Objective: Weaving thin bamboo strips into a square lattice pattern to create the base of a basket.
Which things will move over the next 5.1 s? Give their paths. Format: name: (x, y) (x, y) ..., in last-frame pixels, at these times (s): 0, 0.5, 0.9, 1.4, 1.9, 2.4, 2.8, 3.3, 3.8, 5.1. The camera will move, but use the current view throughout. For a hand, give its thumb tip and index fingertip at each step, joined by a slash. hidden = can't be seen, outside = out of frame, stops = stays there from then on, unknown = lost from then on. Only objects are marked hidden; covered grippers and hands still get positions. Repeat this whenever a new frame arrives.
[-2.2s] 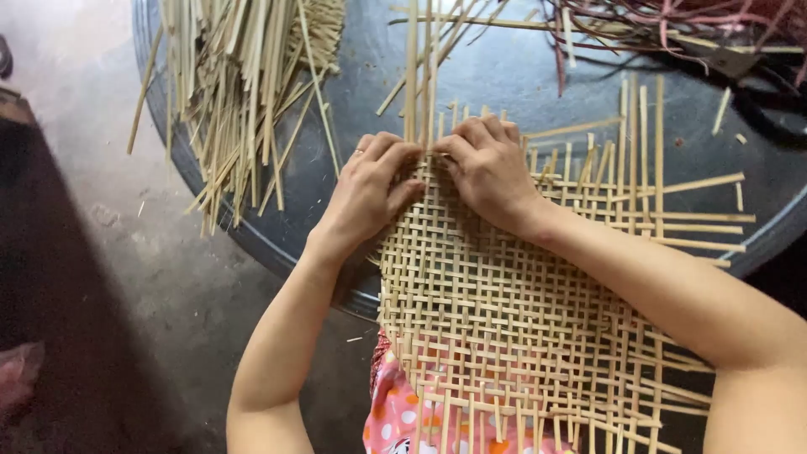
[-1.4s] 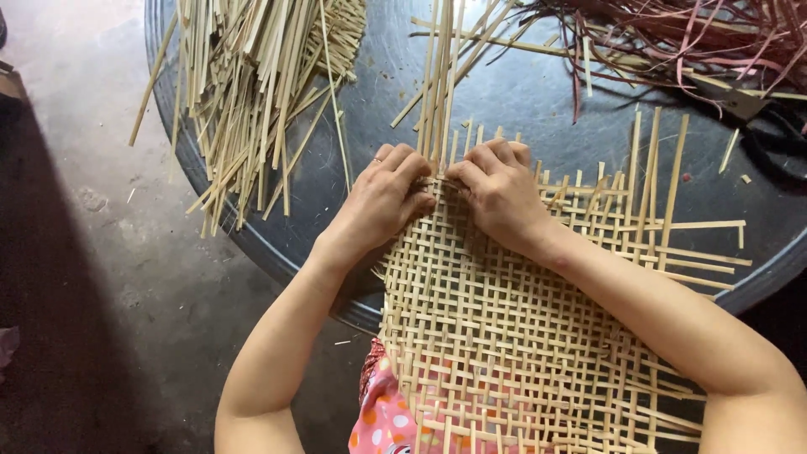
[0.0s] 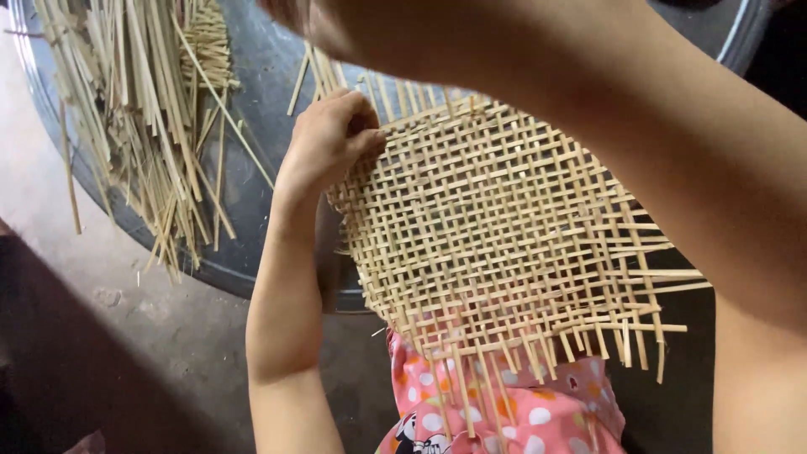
thin bamboo weaving strip: (441, 113) (440, 97) (443, 91) (441, 83) (305, 170) (406, 67) (390, 35) (369, 125) (361, 118) hidden
left hand: (380, 135)/(369, 130) (375, 128)/(359, 133) (370, 138)/(367, 128) (363, 141)/(363, 139) (355, 139)/(355, 138) (367, 131)/(364, 131) (363, 124)/(360, 126) (366, 120)/(362, 132) (359, 128)/(358, 115) (382, 152)/(360, 139)

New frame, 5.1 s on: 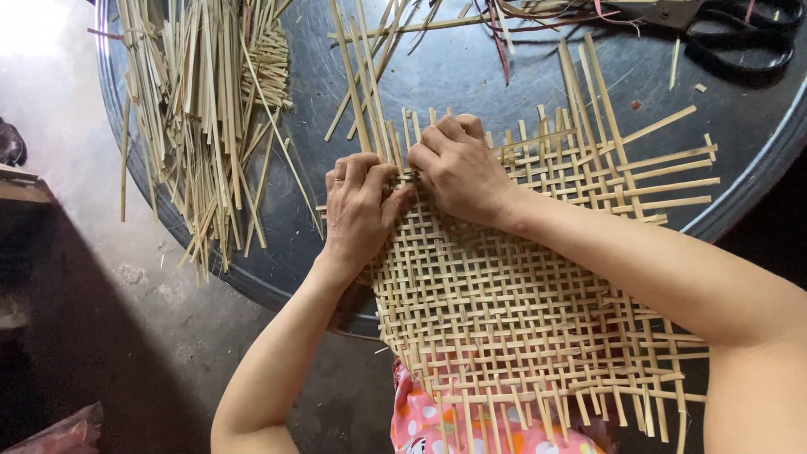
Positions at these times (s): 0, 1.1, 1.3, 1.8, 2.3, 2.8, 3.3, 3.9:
thin bamboo weaving strip: hidden (477, 117) (465, 94) (458, 140) (453, 121) (471, 126) (472, 101) (437, 156)
left hand: (413, 188)/(393, 175) (419, 173)/(416, 167) (415, 169)/(412, 164) (411, 170)/(409, 169) (420, 165)/(413, 166) (422, 164)/(414, 166) (418, 160)/(411, 163) (420, 167)/(421, 168)
right hand: (416, 166)/(421, 163) (450, 168)/(446, 186) (452, 159)/(441, 169) (424, 147)/(419, 108) (422, 132)/(425, 127) (425, 133)/(406, 108) (431, 127)/(438, 111) (440, 143)/(442, 138)

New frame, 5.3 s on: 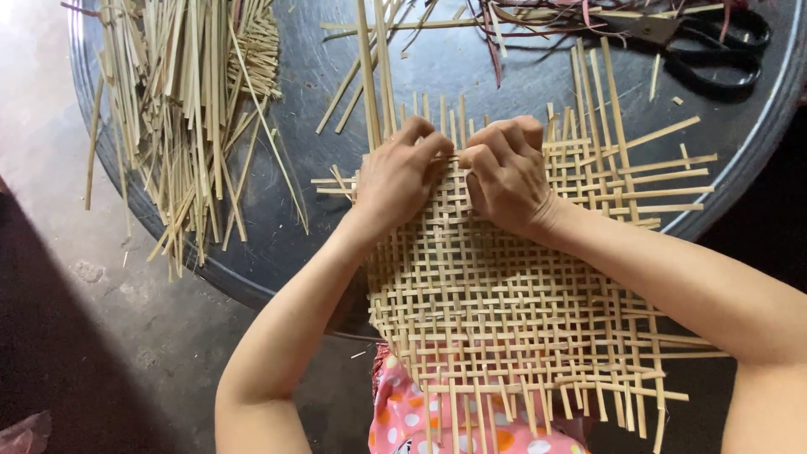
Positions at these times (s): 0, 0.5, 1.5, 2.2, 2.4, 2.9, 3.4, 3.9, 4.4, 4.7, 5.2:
thin bamboo weaving strip: (456, 158) (453, 159) (469, 156) (501, 143) (509, 136) (497, 123) (519, 106) (464, 127) (486, 150) (519, 140) (494, 139)
left hand: (447, 161)/(451, 152) (443, 129)/(435, 124) (452, 155)/(455, 150) (445, 151)/(443, 147) (447, 151)/(445, 147) (448, 143)/(446, 142) (456, 145)/(455, 141) (451, 166)/(456, 158) (477, 160)/(486, 149) (471, 150)/(476, 146) (473, 151)/(475, 148)
right hand: (473, 161)/(467, 166) (473, 157)/(462, 159) (490, 155)/(484, 161) (474, 135)/(460, 102) (461, 124)/(451, 103) (474, 127)/(475, 126) (478, 150)/(475, 147) (483, 142)/(480, 136) (502, 145)/(503, 139) (501, 185)/(510, 189) (482, 126)/(478, 131)

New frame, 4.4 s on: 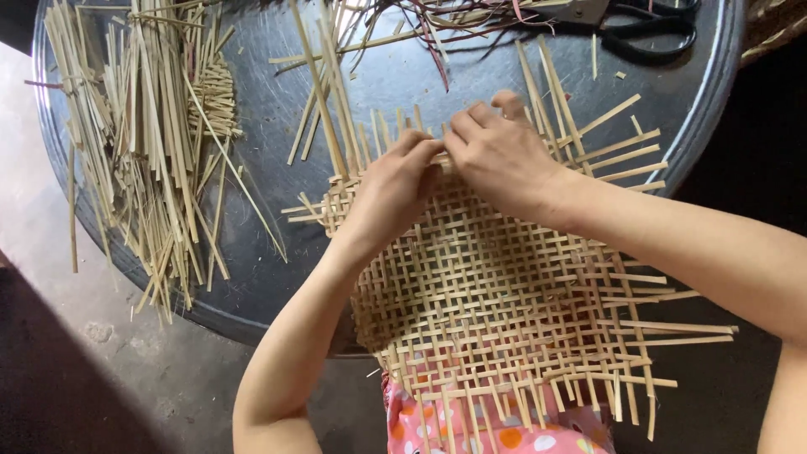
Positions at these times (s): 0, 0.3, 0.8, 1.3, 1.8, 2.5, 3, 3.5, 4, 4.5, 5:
thin bamboo weaving strip: (444, 156) (474, 143) (448, 146) (469, 112) (462, 129) (453, 152) (474, 160) (473, 151) (459, 141) (482, 126) (497, 133)
left hand: (436, 168)/(443, 156) (429, 158)/(434, 155) (430, 160)/(430, 158) (436, 149)/(437, 144) (429, 163)/(430, 129) (434, 175)/(450, 147) (439, 159)/(453, 157) (417, 164)/(447, 133) (458, 158)/(455, 153) (461, 150)/(459, 146) (462, 143)/(459, 153)
right hand: (460, 149)/(459, 143) (459, 191)/(468, 193) (435, 134)/(435, 139) (444, 157)/(447, 155) (458, 137)/(467, 141) (467, 147)/(458, 136) (478, 103)/(467, 100) (463, 125)/(456, 126) (464, 136)/(460, 136) (465, 158)/(459, 157) (483, 164)/(489, 162)

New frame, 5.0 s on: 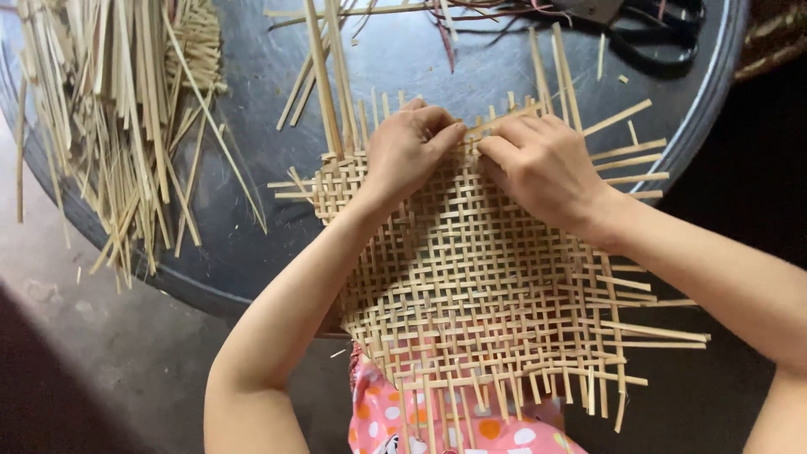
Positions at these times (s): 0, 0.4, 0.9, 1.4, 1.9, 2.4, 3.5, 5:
thin bamboo weaving strip: (499, 121) (463, 129) (471, 133) (478, 140) (469, 134) (472, 138) (498, 134) (482, 138)
left hand: (463, 127)/(458, 137) (462, 144)/(461, 138) (464, 151)/(462, 145) (472, 158)/(472, 148) (470, 154)/(471, 147) (468, 157)/(469, 145) (457, 137)/(461, 113) (454, 141)/(474, 119)
right hand: (481, 152)/(488, 150) (482, 145)/(480, 142) (497, 162)/(496, 154) (499, 148)/(492, 146) (487, 153)/(488, 149) (500, 168)/(494, 150) (506, 82)/(504, 82) (503, 140)/(498, 134)

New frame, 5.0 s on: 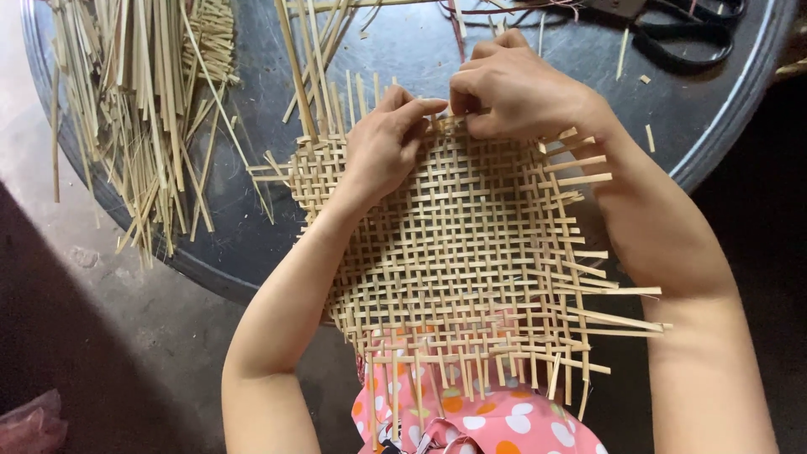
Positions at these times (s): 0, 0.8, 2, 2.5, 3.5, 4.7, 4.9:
thin bamboo weaving strip: (451, 122) (455, 121) (459, 111) (465, 115) (468, 123) (466, 121) (463, 128)
left hand: (424, 127)/(444, 104) (433, 123)/(444, 115) (437, 112)/(437, 115) (439, 116)/(439, 114) (437, 124)/(441, 121) (432, 128)/(433, 120) (421, 135)/(436, 123)
right hand: (472, 123)/(467, 118) (458, 129)/(456, 117) (472, 126)/(476, 126) (471, 125)/(473, 114) (455, 131)/(471, 128) (440, 131)/(471, 134) (438, 134)/(470, 138)

